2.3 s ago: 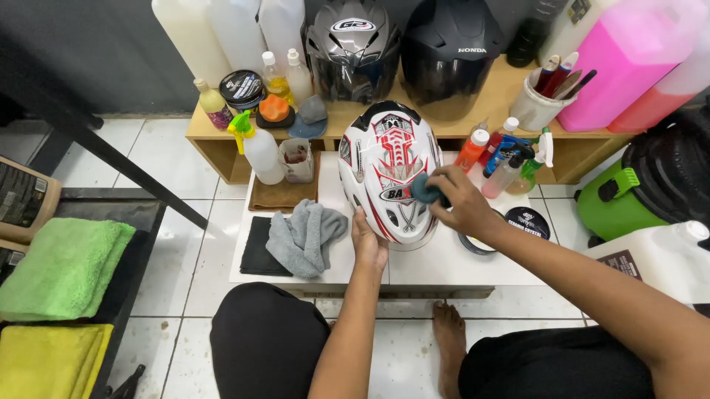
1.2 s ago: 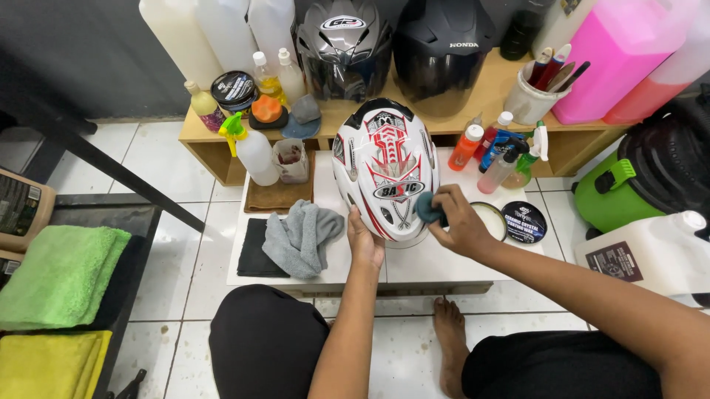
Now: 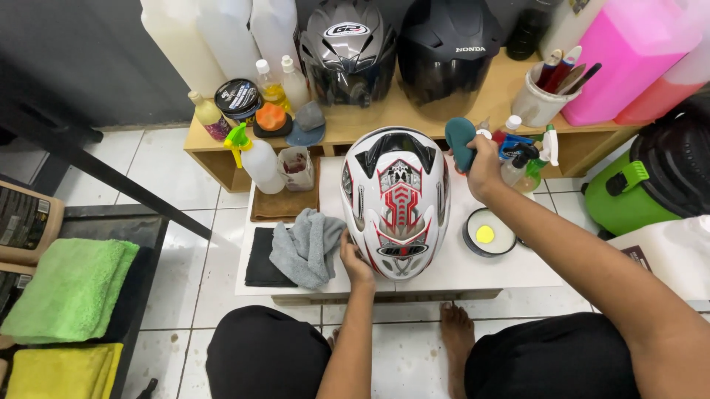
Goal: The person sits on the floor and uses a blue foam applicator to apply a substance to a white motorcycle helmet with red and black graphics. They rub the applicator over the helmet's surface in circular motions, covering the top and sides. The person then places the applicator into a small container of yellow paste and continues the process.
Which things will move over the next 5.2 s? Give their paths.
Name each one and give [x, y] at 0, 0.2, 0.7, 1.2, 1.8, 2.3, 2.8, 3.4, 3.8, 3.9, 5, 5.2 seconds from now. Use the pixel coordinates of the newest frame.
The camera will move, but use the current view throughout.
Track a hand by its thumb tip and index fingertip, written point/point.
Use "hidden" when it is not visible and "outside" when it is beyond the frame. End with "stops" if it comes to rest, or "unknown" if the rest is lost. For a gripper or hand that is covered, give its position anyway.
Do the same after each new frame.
white helmet with red and black graphics: [396, 201] [395, 206] [395, 208] [406, 191] [417, 176] [415, 179] stops
round blue foam applicator: [461, 143] [452, 136] [448, 141] [472, 142] [497, 153] [485, 157] [473, 151] [470, 194] [473, 196] [463, 192] stops
left hand: [358, 247]/[354, 227] [353, 246]/[353, 224] [344, 243]/[334, 230] [344, 205]/[347, 196] [348, 151]/[368, 159] [345, 172]/[346, 181] [381, 196]/[353, 179] [389, 212]/[376, 191] [381, 208]/[375, 196] stops
right hand: [464, 135]/[465, 145] [456, 128]/[456, 145] [446, 139]/[447, 144] [469, 141]/[469, 151] [493, 160]/[487, 170] [477, 164]/[481, 158] [463, 157]/[466, 143] [464, 202]/[482, 172] [467, 209]/[482, 179] [463, 200]/[472, 171] [466, 207]/[481, 175] [466, 203]/[480, 170]

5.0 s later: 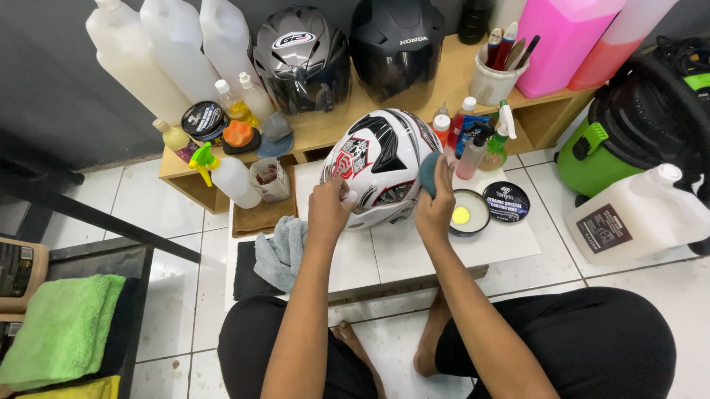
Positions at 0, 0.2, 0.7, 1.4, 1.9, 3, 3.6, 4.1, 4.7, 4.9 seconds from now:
round blue foam applicator: [429, 174] [428, 172] [438, 174] [453, 166] [466, 200] [461, 204] [449, 162] [440, 176] [409, 174] [437, 176]
left hand: [352, 206]/[346, 193] [351, 205]/[345, 192] [351, 205]/[346, 192] [369, 198]/[352, 177] [465, 243]/[448, 210] [458, 243]/[442, 211] [373, 191]/[367, 183] [355, 200]/[342, 193] stops
right hand: [432, 189]/[439, 156] [431, 184]/[437, 150] [436, 191]/[449, 158] [451, 183]/[450, 154] [472, 216]/[470, 194] [469, 220]/[468, 203] [448, 178]/[455, 141] [438, 192]/[449, 158] [419, 184]/[412, 152] [435, 190]/[446, 158]

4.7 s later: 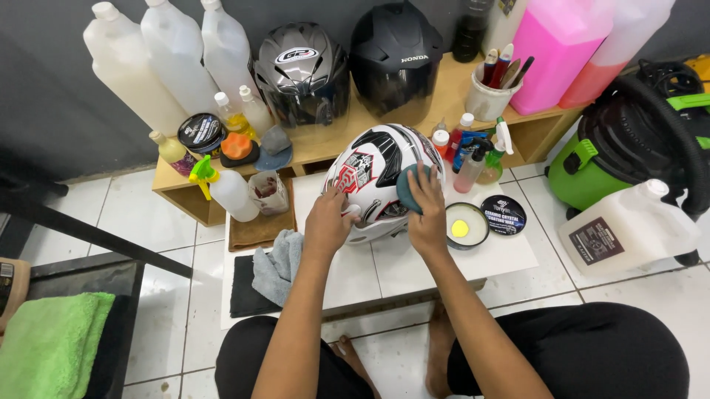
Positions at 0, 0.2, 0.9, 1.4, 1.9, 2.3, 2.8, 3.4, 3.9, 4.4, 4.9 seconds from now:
round blue foam applicator: [413, 188] [439, 190] [427, 183] [415, 186] [426, 187] [425, 187] [418, 190] [442, 194] [444, 196] [442, 192] [424, 184]
right hand: [422, 198]/[416, 166] [436, 204]/[447, 172] [432, 197]/[429, 162] [423, 197]/[408, 169] [431, 198]/[428, 165] [430, 199]/[429, 165] [421, 198]/[415, 167] [437, 214]/[453, 179] [436, 215]/[453, 183] [439, 211]/[449, 177] [429, 199]/[421, 166]

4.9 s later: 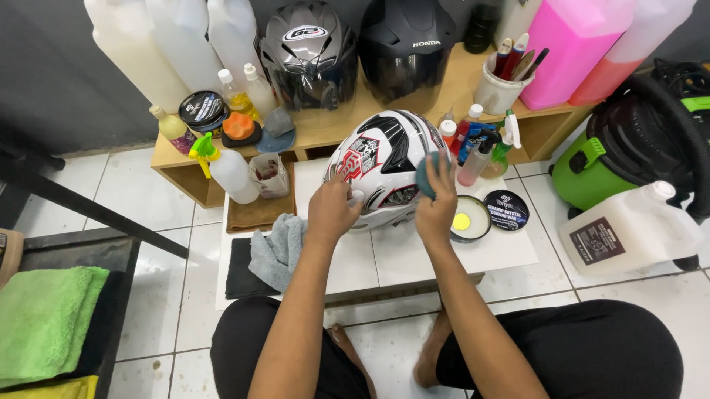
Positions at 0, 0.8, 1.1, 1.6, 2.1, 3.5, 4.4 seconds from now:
round blue foam applicator: [429, 175] [437, 183] [433, 181] [418, 182] [405, 188] [409, 197] [432, 191]
right hand: [434, 191]/[428, 156] [436, 200]/[450, 162] [436, 194]/[444, 161] [423, 192]/[414, 162] [409, 198]/[394, 172] [412, 210]/[402, 180] [431, 203]/[442, 170]

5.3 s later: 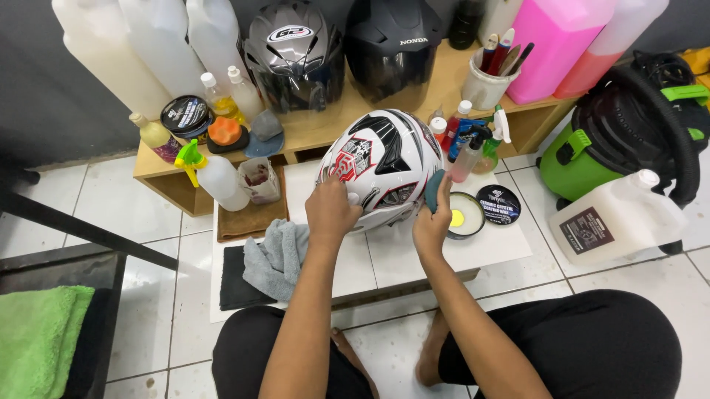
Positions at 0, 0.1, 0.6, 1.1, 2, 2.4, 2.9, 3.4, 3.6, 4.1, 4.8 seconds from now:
round blue foam applicator: [434, 191] [428, 189] [424, 189] [415, 189] [432, 206] [431, 205] [430, 207] [425, 213] [434, 198] [439, 199] [427, 181]
right hand: [429, 207]/[448, 173] [427, 198]/[440, 165] [428, 202]/[436, 167] [420, 205]/[422, 168] [423, 220]/[444, 196] [422, 219]/[444, 195] [419, 216]/[443, 197] [416, 221]/[435, 203] [427, 213]/[448, 190] [431, 215]/[449, 191] [431, 194]/[438, 160]

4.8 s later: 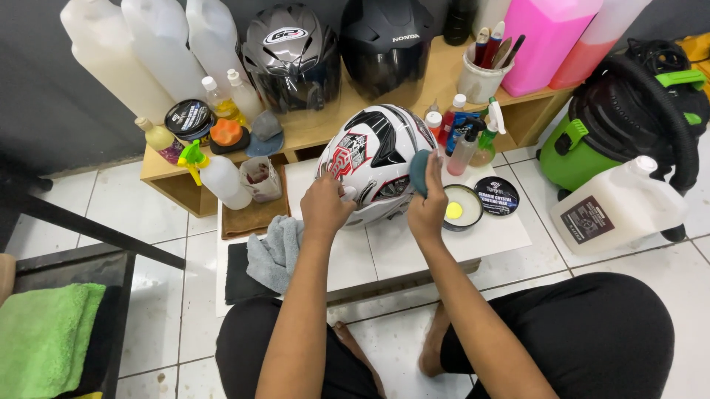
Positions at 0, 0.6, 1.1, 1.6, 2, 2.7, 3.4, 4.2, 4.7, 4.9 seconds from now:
round blue foam applicator: [420, 173] [398, 177] [376, 191] [389, 193] [396, 194] [420, 192] [378, 221] [447, 167] [453, 163] [444, 160]
left hand: [346, 206]/[342, 197] [347, 202]/[342, 196] [347, 202]/[343, 194] [349, 204]/[343, 195] [351, 205]/[344, 195] [350, 204]/[344, 195] [350, 210]/[339, 196] [325, 207]/[356, 212] [351, 206]/[365, 211] [351, 210]/[364, 212]
right hand: [425, 185]/[431, 152] [409, 191]/[391, 161] [381, 200]/[357, 183] [397, 203]/[374, 184] [401, 206]/[387, 182] [420, 205]/[429, 173] [378, 233]/[357, 219] [438, 182]/[456, 162] [447, 178]/[461, 157] [442, 173]/[453, 149]

